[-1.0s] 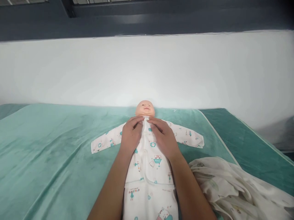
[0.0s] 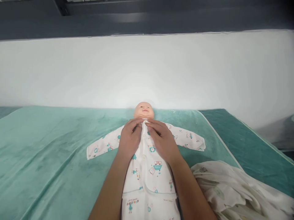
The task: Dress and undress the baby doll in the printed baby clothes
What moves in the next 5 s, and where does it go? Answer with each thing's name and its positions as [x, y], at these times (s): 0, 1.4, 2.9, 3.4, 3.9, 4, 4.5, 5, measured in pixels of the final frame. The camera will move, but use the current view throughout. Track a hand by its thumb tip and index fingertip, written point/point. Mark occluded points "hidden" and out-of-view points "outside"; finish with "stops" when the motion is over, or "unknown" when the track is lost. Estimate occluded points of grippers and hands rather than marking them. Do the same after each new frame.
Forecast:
left hand: [140, 124]/[147, 120] [139, 126]/[145, 123] [144, 138]/[146, 139] [149, 141]/[149, 142] [145, 155]/[141, 157] [144, 155]/[142, 156] [141, 156]/[147, 155] [142, 153]/[151, 153]
right hand: [150, 127]/[144, 125] [150, 128]/[146, 129] [152, 135]/[151, 136] [158, 130]/[158, 129] [150, 134]/[149, 139] [148, 135]/[149, 144] [144, 143]/[148, 151] [148, 142]/[151, 149]

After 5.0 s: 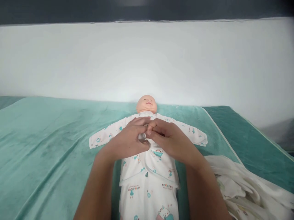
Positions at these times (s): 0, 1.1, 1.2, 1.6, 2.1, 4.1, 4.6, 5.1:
printed baby shirt: [149, 152] [149, 150] [152, 150] [130, 146] [116, 147] [117, 154] stops
left hand: [143, 143]/[153, 143] [147, 144]/[142, 148] [144, 137]/[137, 144] [138, 118]/[133, 120] [110, 121]/[111, 118] [124, 130]/[128, 122] unknown
right hand: [150, 133]/[153, 139] [150, 129]/[151, 133] [156, 123]/[157, 128] [161, 120]/[161, 119] [178, 124]/[170, 116] [171, 129]/[162, 116] [172, 129]/[164, 116] [170, 126]/[164, 121]

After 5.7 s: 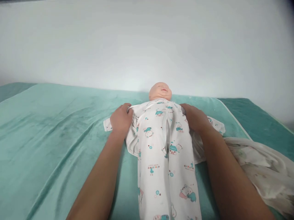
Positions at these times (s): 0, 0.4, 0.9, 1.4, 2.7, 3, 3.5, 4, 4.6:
baby doll: [163, 119] [163, 119] [163, 119] [160, 124] [164, 127] [165, 125] [165, 122] [165, 122] [158, 115]
printed baby shirt: [132, 133] [128, 133] [125, 132] [125, 132] [129, 136] [128, 135] [201, 141] [223, 145] [211, 142]
left hand: [129, 110]/[131, 107] [127, 111]/[131, 108] [127, 110]/[130, 112] [123, 111]/[127, 113] [122, 115]/[123, 108] [124, 115]/[124, 109] [122, 117]/[124, 106] [187, 113]/[186, 111] [185, 114]/[182, 111]
right hand: [182, 115]/[178, 110] [182, 117]/[177, 108] [138, 114]/[138, 113] [139, 114]/[139, 109] [134, 112]/[135, 110] [138, 110]/[137, 106] [188, 113]/[183, 106] [191, 110]/[188, 108] [192, 110]/[187, 108]

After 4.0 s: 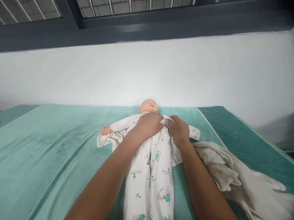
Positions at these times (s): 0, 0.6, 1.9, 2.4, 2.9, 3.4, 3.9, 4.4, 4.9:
baby doll: [150, 134] [145, 127] [134, 126] [133, 126] [135, 128] [142, 131] stops
printed baby shirt: [174, 149] [172, 148] [169, 141] [169, 142] [170, 142] [173, 145] stops
printed baby pants: [150, 171] [150, 171] [150, 171] [150, 171] [150, 171] [150, 171] [150, 171] [145, 184] [146, 187]
left hand: [162, 125]/[163, 123] [166, 125]/[165, 122] [154, 115]/[157, 113] [153, 116]/[156, 113] [156, 121]/[160, 117] [133, 119]/[135, 115] [137, 119]/[135, 120] [140, 120]/[137, 126] [130, 127]/[128, 139]
right hand: [171, 121]/[169, 119] [171, 121]/[169, 119] [178, 120]/[176, 116] unknown

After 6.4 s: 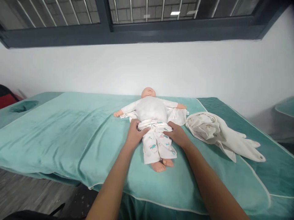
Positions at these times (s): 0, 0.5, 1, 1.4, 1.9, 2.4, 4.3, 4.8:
printed baby pants: [157, 141] [157, 142] [157, 143] [159, 146] [159, 147] [159, 145] [146, 213] [150, 199]
left hand: [148, 127]/[141, 126] [148, 136]/[142, 128] [165, 167]/[154, 141] [158, 172]/[151, 133] [156, 172]/[155, 136] [155, 171]/[153, 135] [121, 188]/[131, 159] [127, 177]/[138, 151]
right hand: [163, 131]/[168, 131] [167, 136]/[168, 132] [166, 147]/[169, 146] [164, 170]/[165, 151] [160, 161]/[164, 152] [161, 164]/[164, 150] unknown

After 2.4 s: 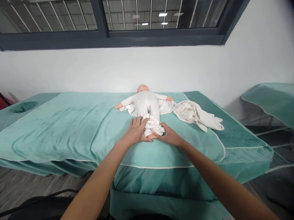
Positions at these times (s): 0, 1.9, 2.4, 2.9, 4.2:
printed baby pants: [153, 125] [145, 130] [147, 132] [149, 137] [155, 131]
left hand: [151, 144]/[148, 119] [131, 132]/[135, 120] [133, 131]/[138, 118] [137, 132]/[141, 121] [153, 128]/[131, 130]

